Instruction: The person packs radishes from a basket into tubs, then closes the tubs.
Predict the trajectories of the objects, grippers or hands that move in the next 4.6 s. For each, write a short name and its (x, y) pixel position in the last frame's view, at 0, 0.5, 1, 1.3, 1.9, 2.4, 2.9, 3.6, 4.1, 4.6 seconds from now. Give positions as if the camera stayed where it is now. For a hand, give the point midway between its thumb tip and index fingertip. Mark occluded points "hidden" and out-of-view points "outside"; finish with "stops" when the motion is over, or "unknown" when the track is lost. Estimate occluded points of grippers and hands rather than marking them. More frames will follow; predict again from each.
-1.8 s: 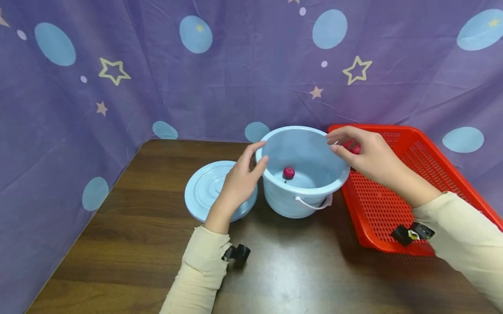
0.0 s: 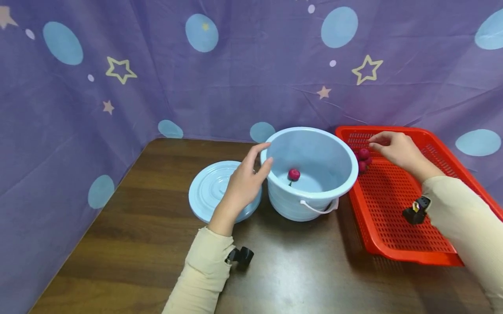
red radish: (364, 154) (364, 154) (363, 154) (363, 155) (363, 147) (363, 138) (366, 136) (371, 134) (362, 140) (341, 151)
right hand: (362, 143) (361, 148) (356, 152) (356, 153) (356, 147) (357, 138) (359, 135) (364, 134) (354, 139) (336, 147)

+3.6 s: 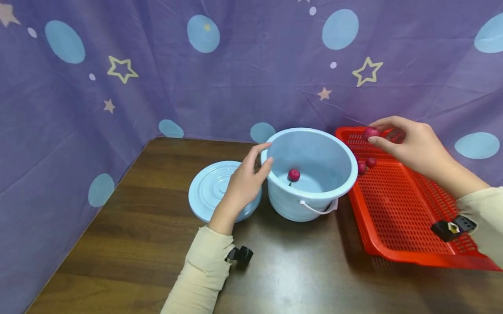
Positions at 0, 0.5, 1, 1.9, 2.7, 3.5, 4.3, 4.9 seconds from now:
red radish: (372, 134) (362, 141) (341, 151) (322, 160) hidden hidden hidden hidden
right hand: (364, 135) (355, 140) (336, 147) (316, 159) (325, 150) (359, 129) (364, 141) (364, 156)

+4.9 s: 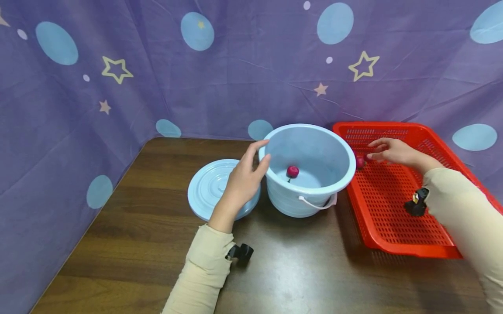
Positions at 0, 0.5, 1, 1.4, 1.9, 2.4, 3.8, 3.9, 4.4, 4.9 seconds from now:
red radish: (369, 158) (368, 157) (370, 157) (370, 160) (372, 157) (372, 151) (363, 165) (358, 165) (340, 158) (321, 165)
right hand: (362, 152) (360, 157) (362, 159) (362, 163) (366, 159) (365, 154) (354, 166) (349, 165) (332, 159) (314, 167)

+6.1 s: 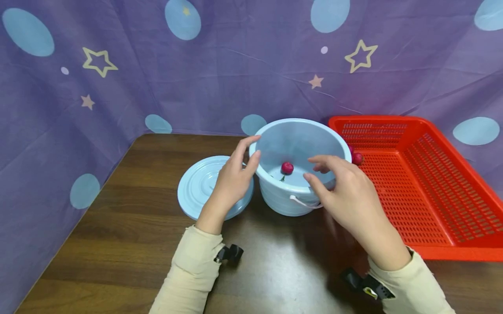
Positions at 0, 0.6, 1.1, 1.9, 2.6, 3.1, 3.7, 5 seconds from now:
red radish: (357, 158) (357, 158) (357, 158) (357, 158) (357, 158) (357, 158) (357, 156) (372, 149)
right hand: (302, 169) (322, 154) (332, 137) (353, 121) (350, 135) (349, 147) (349, 154) (363, 145)

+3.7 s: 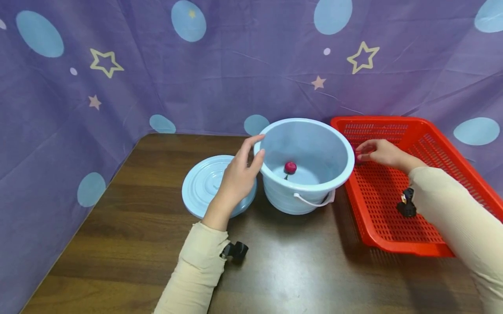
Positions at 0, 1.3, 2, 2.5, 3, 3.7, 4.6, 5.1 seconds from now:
red radish: (358, 156) (374, 149) (381, 143) (366, 134) (344, 134) (309, 152) hidden hidden
right hand: (351, 154) (364, 145) (373, 138) (360, 131) (337, 129) (300, 150) (300, 162) (315, 147)

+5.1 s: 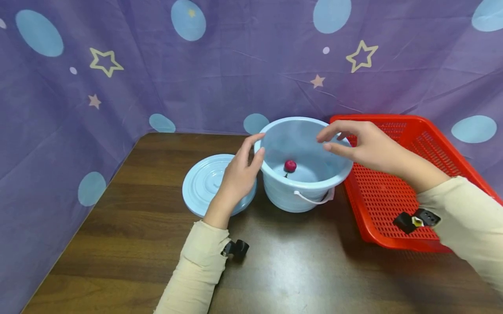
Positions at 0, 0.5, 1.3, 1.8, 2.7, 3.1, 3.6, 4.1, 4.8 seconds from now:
red radish: hidden hidden hidden hidden (356, 150) (356, 149) (356, 148) (358, 146) (373, 130)
right hand: (315, 145) (334, 130) (347, 141) (347, 151) (341, 152) (343, 152) (348, 148) (350, 145) (366, 129)

